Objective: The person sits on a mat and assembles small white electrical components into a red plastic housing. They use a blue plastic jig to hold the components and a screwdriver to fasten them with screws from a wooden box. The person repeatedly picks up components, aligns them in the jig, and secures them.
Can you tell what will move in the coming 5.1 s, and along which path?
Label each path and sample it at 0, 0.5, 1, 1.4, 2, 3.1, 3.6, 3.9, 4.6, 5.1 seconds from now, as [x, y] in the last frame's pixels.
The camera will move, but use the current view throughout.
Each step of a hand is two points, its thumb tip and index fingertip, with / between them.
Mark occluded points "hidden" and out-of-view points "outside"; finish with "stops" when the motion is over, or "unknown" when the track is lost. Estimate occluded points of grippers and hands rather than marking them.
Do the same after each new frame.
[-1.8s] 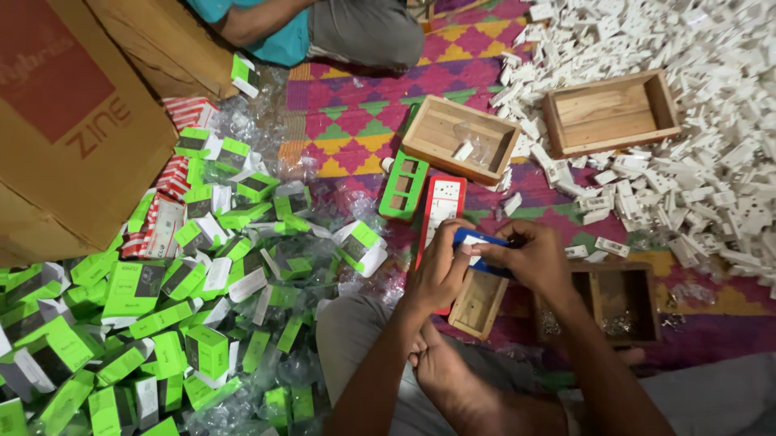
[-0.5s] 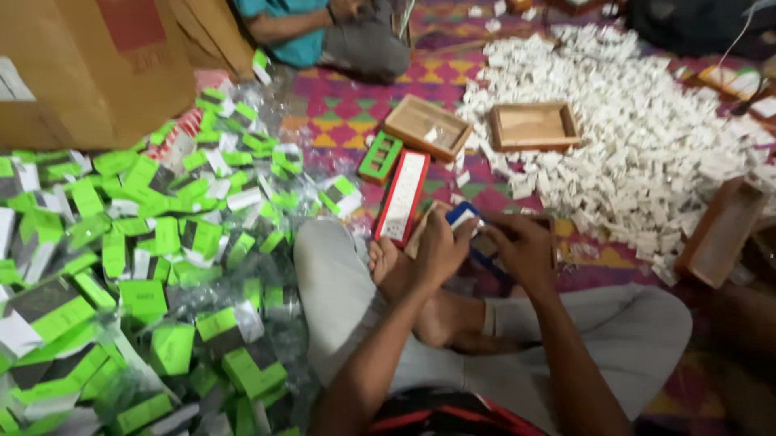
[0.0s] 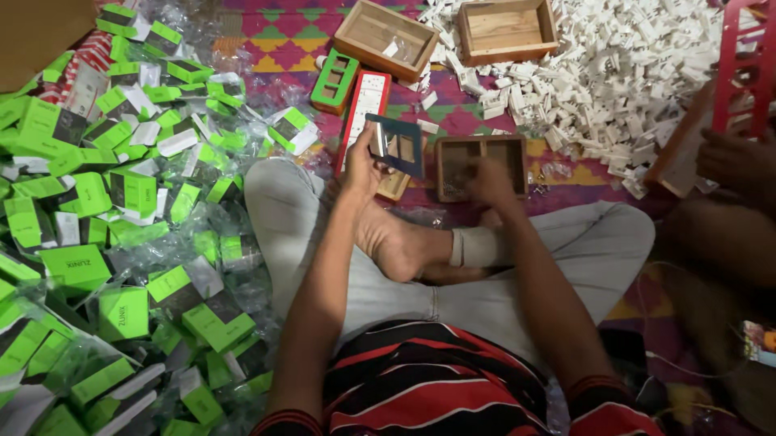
blue plastic faceplate with white socket: [395, 145] [366, 151] [358, 161] [361, 164] [358, 173] [439, 205] [435, 213] [432, 214] [433, 216] [431, 204]
left hand: [370, 127]/[383, 136] [360, 131]/[381, 145] [370, 133]/[389, 149] [370, 135]/[389, 148] [368, 140]/[389, 151] [424, 156]/[436, 156] [431, 158]/[444, 169] [429, 159]/[441, 177] [431, 162]/[440, 180] [422, 155]/[433, 173]
right hand: [460, 177]/[464, 171] [457, 185]/[459, 177] [507, 174]/[516, 170] [504, 187]/[513, 180] [513, 152]/[509, 157] [450, 167]/[449, 157] [458, 172]/[457, 164] [458, 177]/[460, 167] [457, 175]/[460, 169] [452, 186]/[452, 159]

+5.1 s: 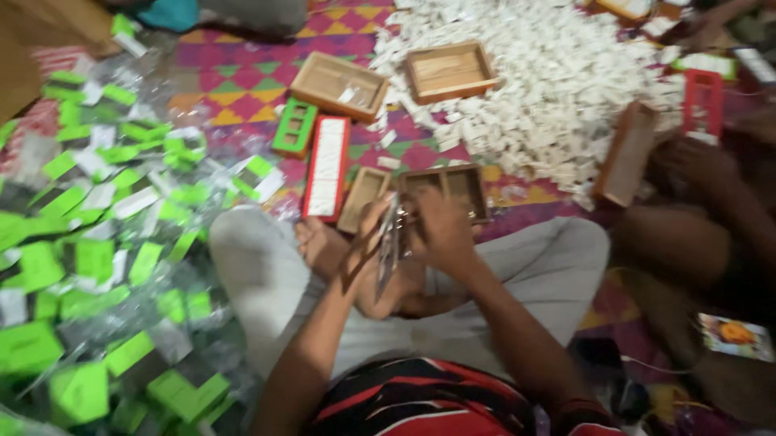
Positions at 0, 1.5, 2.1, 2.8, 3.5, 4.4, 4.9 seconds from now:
blue plastic faceplate with white socket: [390, 242] [411, 227] [403, 226] [393, 224] [379, 228] [384, 228] [371, 194]
left hand: [378, 195]/[390, 211] [399, 188]/[419, 203] [400, 188]/[415, 205] [394, 184]/[405, 207] [379, 185]/[387, 211] [382, 193]/[386, 214] [329, 182]/[342, 194]
right hand: [408, 224]/[406, 198] [424, 195]/[426, 187] [422, 199]/[424, 191] [416, 214]/[414, 191] [412, 212]/[403, 188] [407, 222]/[402, 191] [399, 218]/[399, 201]

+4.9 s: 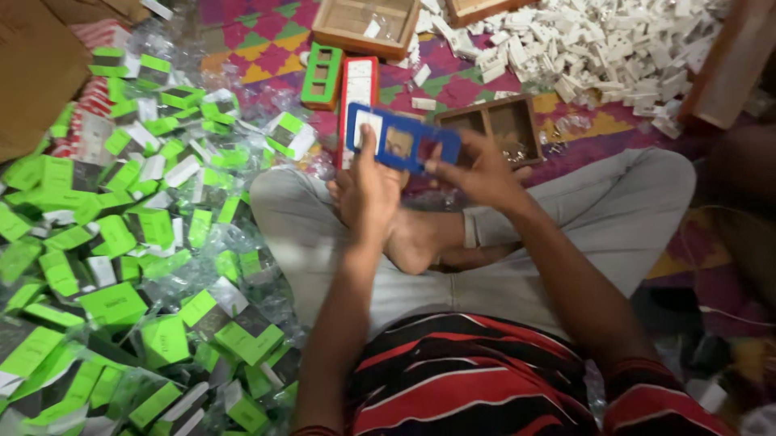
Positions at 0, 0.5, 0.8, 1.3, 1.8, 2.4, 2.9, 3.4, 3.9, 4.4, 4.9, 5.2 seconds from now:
blue plastic faceplate with white socket: [403, 142] [429, 161] [399, 127] [381, 113] [390, 113] [402, 110] [400, 117] [411, 122] [410, 113] [412, 105] [396, 125] [396, 113]
left hand: [357, 132]/[374, 144] [414, 193]/[417, 175] [405, 155]/[401, 140] [396, 139]/[387, 128] [406, 140]/[398, 128] [417, 145]/[407, 127] [419, 150]/[408, 128] [433, 156]/[418, 131] [424, 142]/[428, 139] [406, 142]/[412, 143] [387, 145]/[403, 141] [390, 143]/[406, 133]
right hand: [434, 167]/[433, 148] [483, 112]/[476, 110] [467, 158]/[467, 150] [462, 159]/[463, 150] [457, 130]/[459, 127] [439, 149]/[437, 146] [432, 157]/[439, 149] [442, 158]/[438, 147] [445, 143]/[435, 137] [469, 167]/[471, 162] [464, 161]/[471, 149] [511, 149]/[522, 142]

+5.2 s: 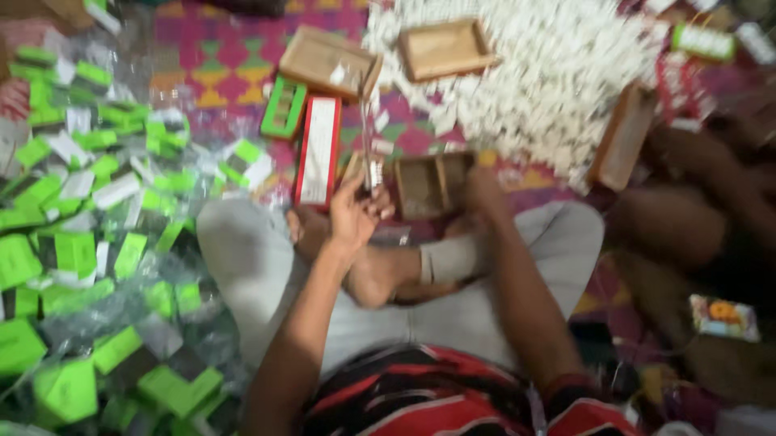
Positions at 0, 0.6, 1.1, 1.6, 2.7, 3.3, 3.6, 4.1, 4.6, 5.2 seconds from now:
blue plastic faceplate with white socket: [367, 148] [378, 149] [393, 153] [406, 144] [411, 144] [408, 147] [404, 146] [409, 154] [403, 152] [393, 146]
left hand: [359, 174]/[374, 166] [370, 174]/[380, 179] [384, 176]/[406, 175] [392, 177]/[408, 180] [396, 180]/[412, 182] [393, 182]/[406, 178] [390, 182]/[403, 178] [390, 182]/[407, 193] [390, 180]/[404, 187] [383, 177]/[402, 174]
right hand: [455, 193]/[463, 187] [458, 186]/[469, 181] [427, 171]/[426, 161] [421, 182]/[421, 172] [421, 189]/[423, 175] [423, 190]/[425, 178] [419, 191]/[421, 178] [420, 193]/[428, 183] [424, 204]/[416, 182] [414, 205]/[409, 170]

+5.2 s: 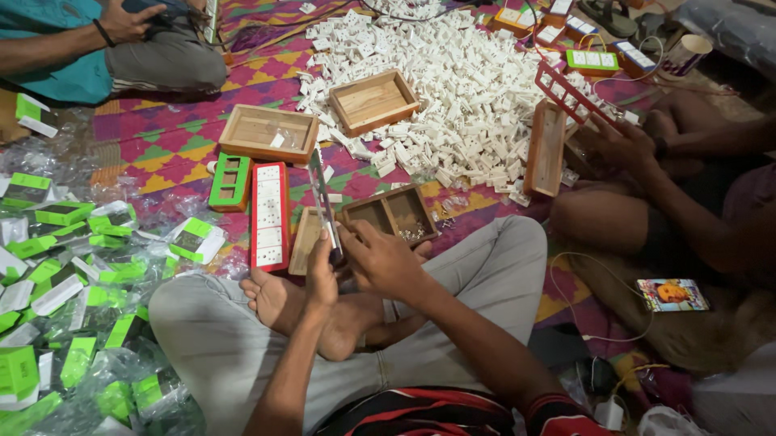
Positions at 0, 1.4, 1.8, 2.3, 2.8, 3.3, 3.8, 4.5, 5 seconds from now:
left hand: [321, 236]/[340, 229] [334, 238]/[350, 242] [327, 244]/[342, 245] [327, 244]/[341, 247] [324, 242]/[339, 245] [321, 238]/[339, 235] [324, 232]/[337, 235] [327, 234]/[337, 241] [327, 234]/[344, 239]
right hand: [351, 257]/[338, 226] [355, 240]/[359, 234] [348, 246]/[349, 234] [349, 248]/[349, 237] [343, 246]/[345, 237] [348, 259]/[335, 239] [344, 249]/[334, 232] [345, 239]/[348, 233] [352, 238]/[348, 233]

